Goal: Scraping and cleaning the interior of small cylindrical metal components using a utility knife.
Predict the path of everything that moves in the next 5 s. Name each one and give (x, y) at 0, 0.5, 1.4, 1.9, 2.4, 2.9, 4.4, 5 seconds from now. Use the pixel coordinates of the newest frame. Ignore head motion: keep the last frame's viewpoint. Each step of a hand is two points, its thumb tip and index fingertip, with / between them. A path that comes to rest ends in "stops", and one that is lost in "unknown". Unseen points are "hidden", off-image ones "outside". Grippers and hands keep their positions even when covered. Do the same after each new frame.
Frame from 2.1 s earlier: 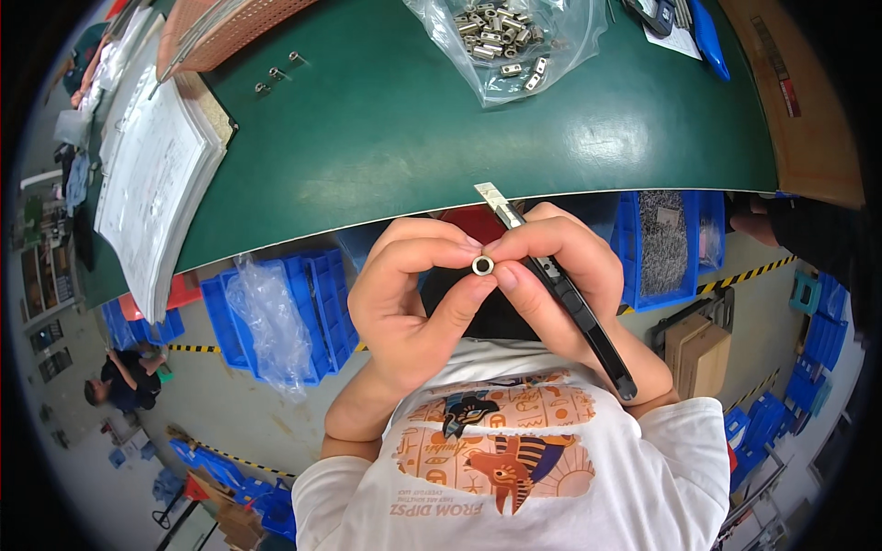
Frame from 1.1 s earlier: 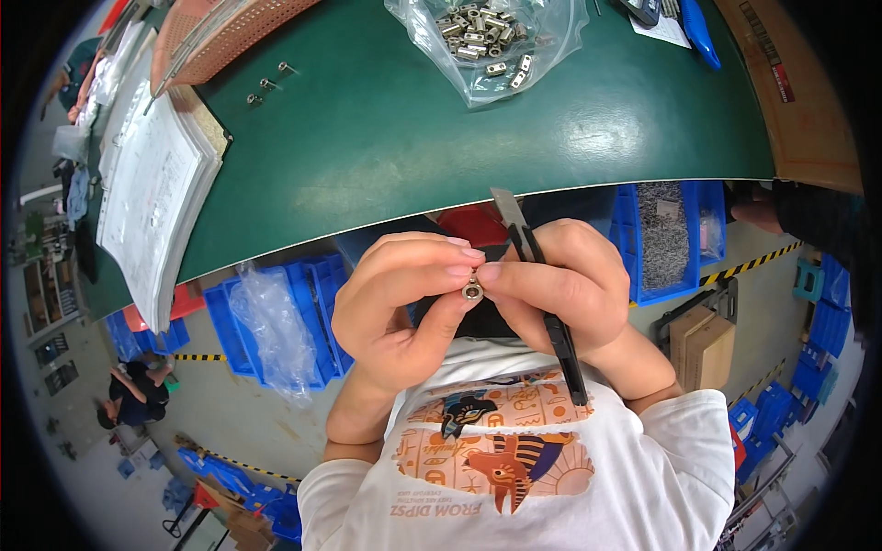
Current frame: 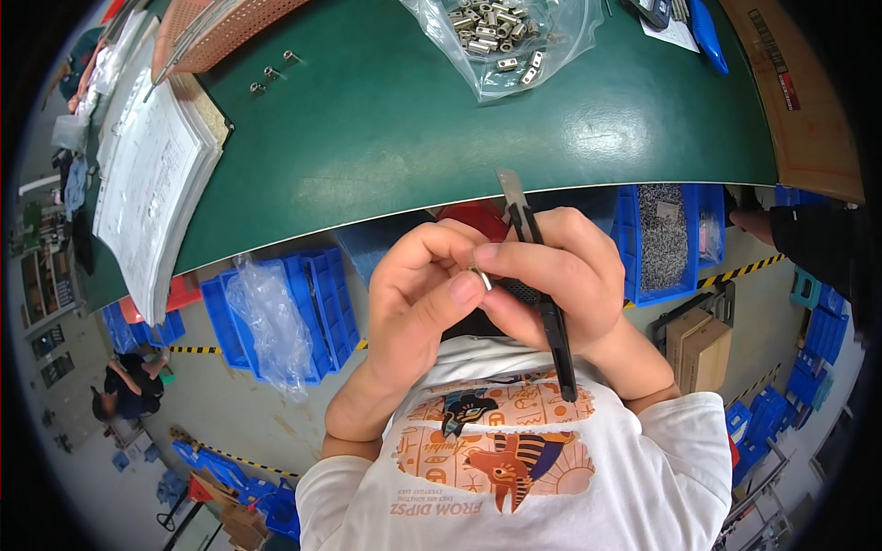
black utility knife: (542, 280) (543, 283) (551, 283) (549, 285) (567, 278) (590, 244) (565, 275) (570, 267)
small metal cylinder: (481, 280) (490, 264) (487, 276) (491, 283) (441, 239) (246, 113) (250, 102) (250, 102)
small metal cylinder: (507, 63) (507, 63) (507, 63) (507, 63) (507, 63) (507, 63) (506, 257) (509, 256)
left hand: (467, 283)/(474, 259) (451, 261)/(493, 249) (483, 294)/(453, 276) (476, 288)/(467, 291) (434, 249)/(432, 249) (257, 123)/(245, 117) (497, 264)/(483, 254) (497, 259)/(488, 232)
right hand: (478, 283)/(486, 249) (473, 285)/(494, 242) (486, 272)/(499, 254) (491, 276)/(495, 255) (517, 260)/(512, 240) (548, 216)/(548, 198) (505, 248)/(514, 230) (516, 254)/(496, 248)

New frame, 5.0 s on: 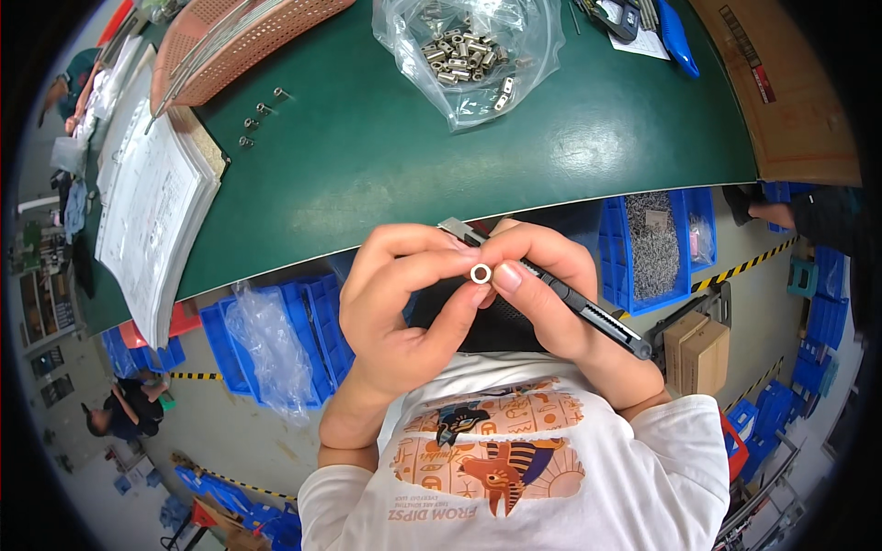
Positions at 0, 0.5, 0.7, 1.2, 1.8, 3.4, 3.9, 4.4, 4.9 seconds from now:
black utility knife: (546, 281) (554, 292) (556, 289) (588, 322) (572, 338) (577, 341) stops
small metal cylinder: (481, 274) (487, 279) (477, 282) (466, 282) (460, 284) (468, 290) stops
left hand: (477, 278)/(465, 253) (487, 286)/(477, 265) (474, 287)/(466, 275) (471, 299)/(449, 275) (469, 307)/(445, 287) (472, 311)/(449, 294) (475, 313)/(452, 295) (467, 310)/(447, 291) (471, 317)/(452, 299)
right hand: (493, 273)/(475, 268) (491, 281)/(473, 273) (508, 266)/(503, 229) (539, 333)/(528, 307) (514, 339)/(505, 314) (521, 341)/(517, 314) (537, 349)/(516, 323) (518, 351)/(513, 325) (535, 352)/(514, 327)

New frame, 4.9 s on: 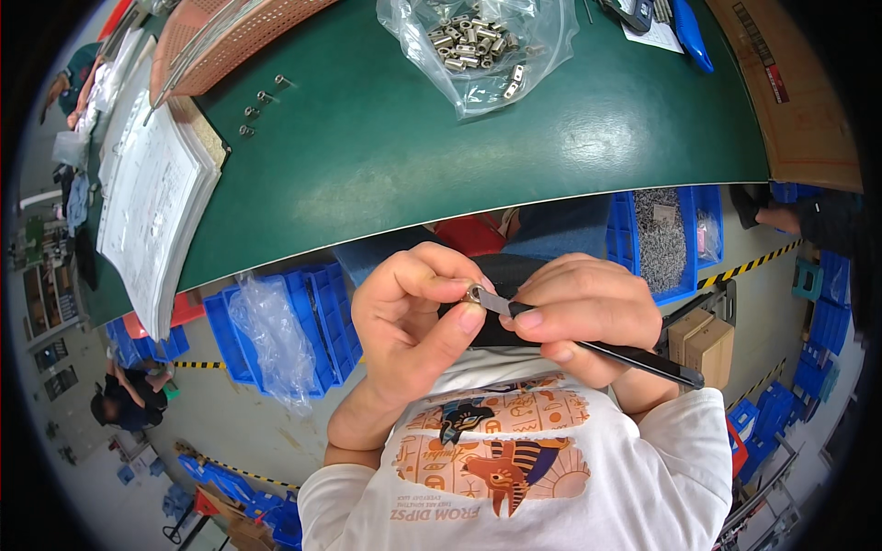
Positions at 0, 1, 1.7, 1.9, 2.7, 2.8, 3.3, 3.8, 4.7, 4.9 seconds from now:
black utility knife: (588, 340) (590, 340) (591, 344) (586, 352) (583, 358) (580, 362) (562, 357) (581, 360) (595, 333) (585, 338)
right hand: (542, 351)/(521, 325) (532, 348)/(524, 322) (547, 357)/(524, 326) (526, 351)/(516, 326) (520, 357)/(515, 330) (517, 358)/(515, 330) (507, 340)/(504, 312) (515, 359)/(512, 328) (544, 345)/(526, 326) (535, 338)/(518, 320)

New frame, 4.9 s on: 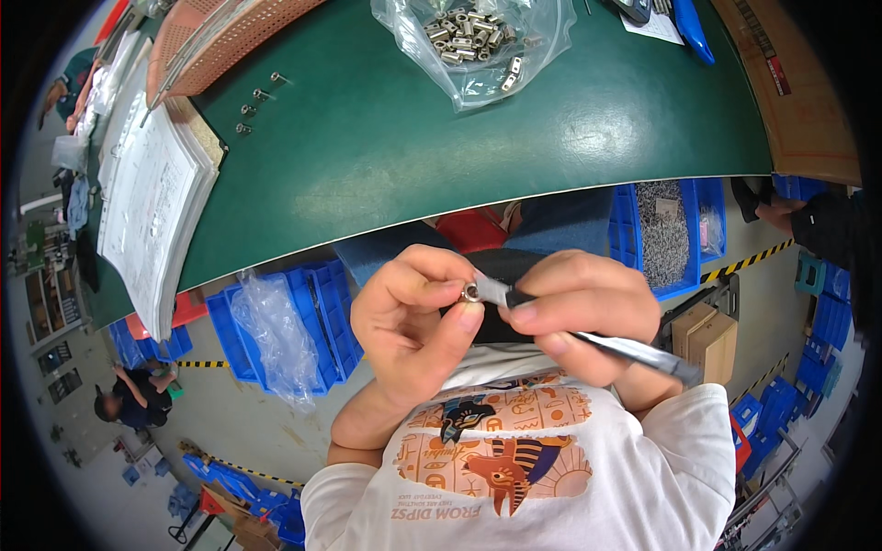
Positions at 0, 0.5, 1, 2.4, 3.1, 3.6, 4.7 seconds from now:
black utility knife: (586, 333) (611, 293) (603, 225) (515, 212) (581, 291) (630, 274) (604, 214)
small metal cylinder: (470, 292) (486, 302) (494, 308) (527, 364) (503, 300) (490, 283) (498, 298)
left hand: (479, 314)/(455, 298) (483, 315)/(464, 300) (493, 323)/(475, 313) (513, 359)/(563, 293) (476, 287)/(507, 272) (488, 305)/(486, 276) (497, 313)/(490, 288)
right hand: (535, 334)/(516, 316) (577, 318)/(548, 307) (572, 250)/(546, 268) (538, 331)/(529, 337) (515, 316)/(513, 281) (592, 274)/(595, 246) (554, 214)/(543, 239)

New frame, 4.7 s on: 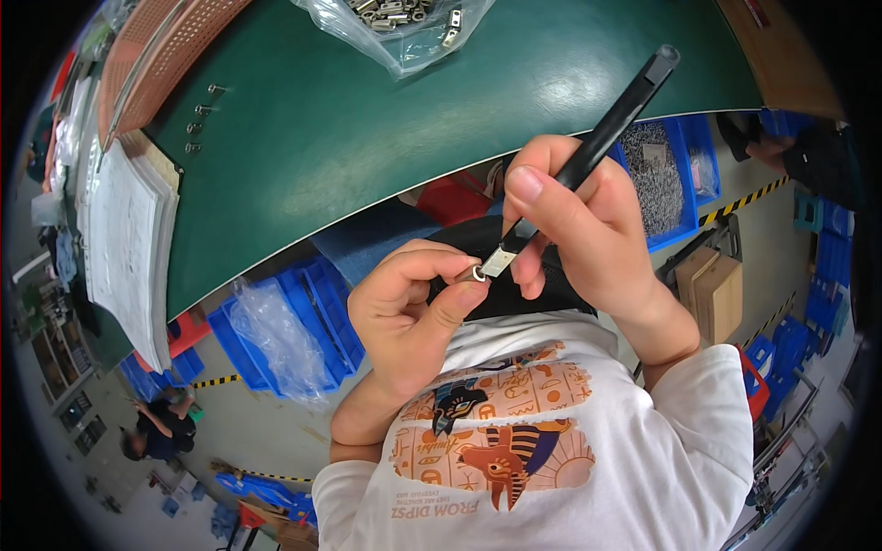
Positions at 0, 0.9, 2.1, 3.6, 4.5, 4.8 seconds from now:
black utility knife: (579, 165) (552, 154) (556, 264) (561, 315) (557, 324) (545, 318)
small metal cylinder: (477, 274) (489, 296) (481, 284) (439, 263) stops
left hand: (479, 291)/(466, 265) (482, 308)/(500, 299) (466, 289)/(503, 262) (422, 284)/(419, 257) (432, 289)/(418, 270) (431, 295)/(415, 273)
right hand: (520, 174)/(513, 204) (486, 186)/(501, 223) (497, 296)/(469, 263) (515, 315)/(495, 296) (515, 310)/(493, 308) (513, 312)/(487, 287)

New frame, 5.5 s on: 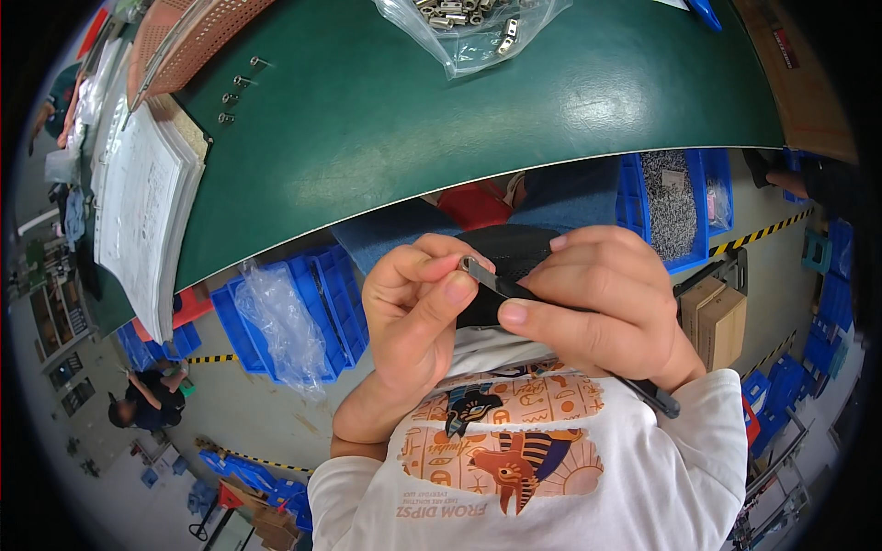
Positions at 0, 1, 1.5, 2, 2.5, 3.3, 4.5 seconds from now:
black utility knife: (572, 339) (589, 313) (612, 254) (610, 266) (590, 330) (584, 347) (588, 347)
small metal cylinder: (466, 264) (467, 273) (483, 284) (472, 272) (469, 279) stops
left hand: (463, 293)/(448, 271) (468, 296)/(448, 272) (483, 303)/(461, 284) (471, 293)/(451, 276) (478, 306)/(448, 288) stops
right hand: (537, 325)/(515, 304) (544, 324)/(534, 295) (569, 265)/(564, 255) (549, 280)/(552, 253) (530, 331)/(543, 301) (521, 350)/(534, 318) (524, 347)/(537, 314)

